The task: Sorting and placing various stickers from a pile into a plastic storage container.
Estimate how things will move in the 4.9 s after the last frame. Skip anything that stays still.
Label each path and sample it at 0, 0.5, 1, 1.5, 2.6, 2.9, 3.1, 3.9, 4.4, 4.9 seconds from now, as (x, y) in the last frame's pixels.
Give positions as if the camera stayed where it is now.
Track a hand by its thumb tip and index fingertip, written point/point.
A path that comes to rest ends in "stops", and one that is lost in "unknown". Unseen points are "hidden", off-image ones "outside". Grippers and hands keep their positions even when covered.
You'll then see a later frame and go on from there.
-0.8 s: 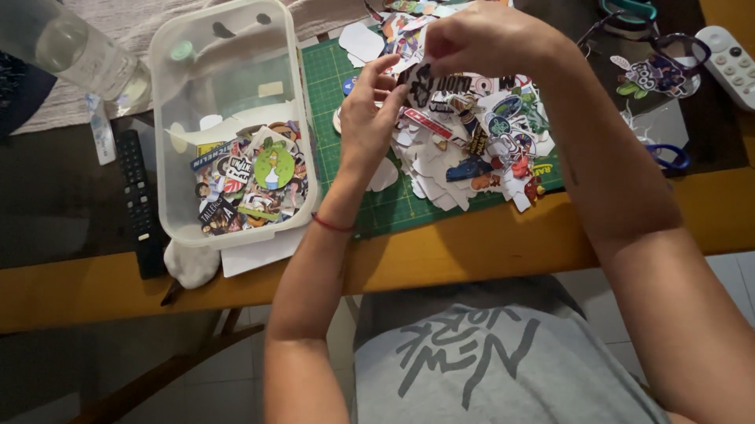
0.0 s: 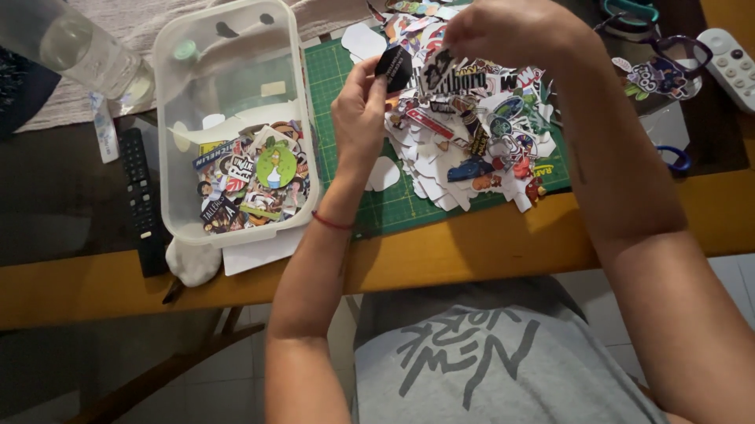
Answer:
bunch of black-and-white stickers: (394, 67) (394, 71) (378, 65) (376, 62) (379, 67) (380, 65) (394, 68) (391, 65) (391, 64) (392, 76)
Marlboro lettering sticker: (459, 82) (459, 82) (416, 89) (404, 95) (402, 84) (406, 89) (407, 98) (402, 104) (402, 102) (422, 113)
Marlboro lettering sticker: hidden hidden hidden hidden (476, 85) (476, 85) (476, 85) (476, 85) (478, 81) (410, 76)
left hand: (384, 80)/(387, 60) (392, 82)/(395, 62) (372, 77)/(374, 55) (367, 74)/(369, 50) (377, 82)/(379, 58) (376, 80)/(373, 51) (380, 79)/(374, 48) (378, 87)/(374, 50) (377, 88)/(376, 51) (391, 87)/(395, 55)
right hand: (454, 52)/(451, 55) (417, 65)/(436, 57) (447, 90)/(447, 70) (421, 97)/(415, 71) (428, 64)/(430, 49) (450, 78)/(450, 47) (455, 50)/(453, 44) (473, 67)/(457, 46) (463, 71)/(464, 57) (403, 64)/(408, 54)

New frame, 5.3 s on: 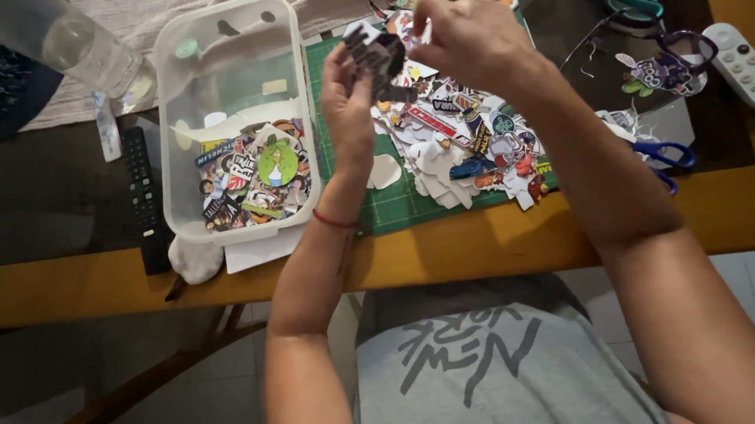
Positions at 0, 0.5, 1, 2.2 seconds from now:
bunch of black-and-white stickers: (387, 54) (362, 42) (367, 45) (386, 59)
Marlboro lettering sticker: (395, 93) (376, 79) (378, 83) (394, 95)
Marlboro lettering sticker: (368, 57) (344, 50) (345, 53) (363, 59)
left hand: (369, 76)/(362, 48) (347, 73)/(336, 47) (351, 74)/(341, 48) (366, 73)/(356, 49)
right hand: (410, 55)/(419, 36) (432, 72)/(428, 60) (453, 52)/(439, 61) (416, 36)/(412, 39)

